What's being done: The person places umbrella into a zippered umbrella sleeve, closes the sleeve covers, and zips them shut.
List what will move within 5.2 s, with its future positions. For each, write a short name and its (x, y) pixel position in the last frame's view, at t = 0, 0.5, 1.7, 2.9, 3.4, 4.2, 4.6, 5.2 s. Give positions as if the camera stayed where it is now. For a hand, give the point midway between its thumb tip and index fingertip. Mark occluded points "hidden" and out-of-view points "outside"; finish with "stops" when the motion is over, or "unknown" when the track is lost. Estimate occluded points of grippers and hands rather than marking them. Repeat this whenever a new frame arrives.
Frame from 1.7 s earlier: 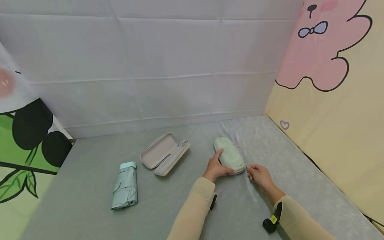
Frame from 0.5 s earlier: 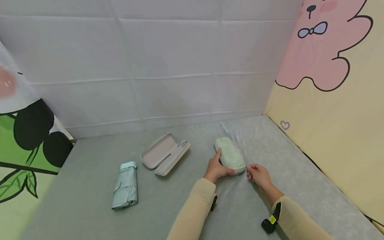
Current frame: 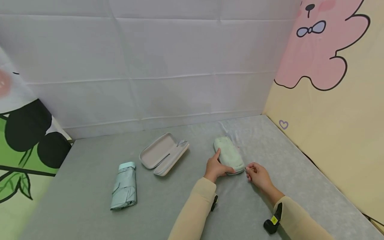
right hand: (240, 168) (240, 170) (241, 169) (238, 173) (244, 171) (240, 176) (238, 177) (236, 179)

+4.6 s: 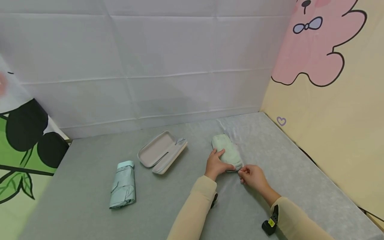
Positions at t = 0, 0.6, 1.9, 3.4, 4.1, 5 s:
pale green zippered umbrella case: (227, 153) (228, 153) (227, 152) (224, 155) (222, 161) (224, 167)
left hand: (224, 157) (224, 157) (223, 157) (206, 142) (201, 153) (201, 170)
right hand: (233, 173) (231, 174) (226, 175) (230, 175) (236, 175) (241, 172)

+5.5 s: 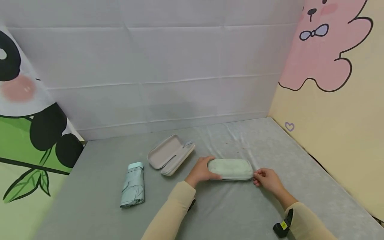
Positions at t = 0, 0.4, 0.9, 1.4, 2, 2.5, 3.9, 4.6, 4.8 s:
right hand: (248, 176) (248, 175) (249, 177) (249, 179) (248, 181) (246, 182) (241, 183) (237, 183) (237, 183)

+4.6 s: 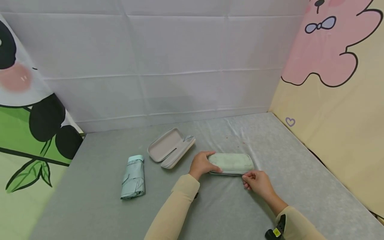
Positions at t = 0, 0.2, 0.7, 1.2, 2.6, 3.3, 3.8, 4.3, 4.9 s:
left hand: (213, 160) (213, 160) (214, 160) (213, 161) (213, 159) (215, 165) (217, 165) (221, 157) (224, 161)
right hand: (237, 178) (237, 178) (234, 178) (228, 178) (221, 175) (230, 168) (235, 169) (237, 167) (240, 171)

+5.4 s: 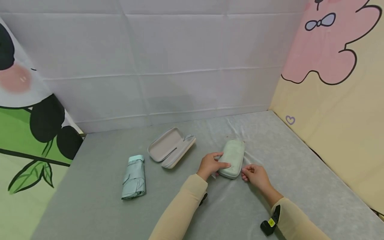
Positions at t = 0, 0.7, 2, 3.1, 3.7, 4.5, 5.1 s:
pale green zippered umbrella case: (232, 159) (232, 159) (232, 159) (232, 159) (232, 159) (239, 159) (241, 161)
left hand: (222, 158) (221, 158) (221, 158) (221, 158) (221, 158) (227, 159) (230, 159)
right hand: (237, 171) (236, 172) (234, 179) (230, 183) (225, 183) (240, 179) (244, 186)

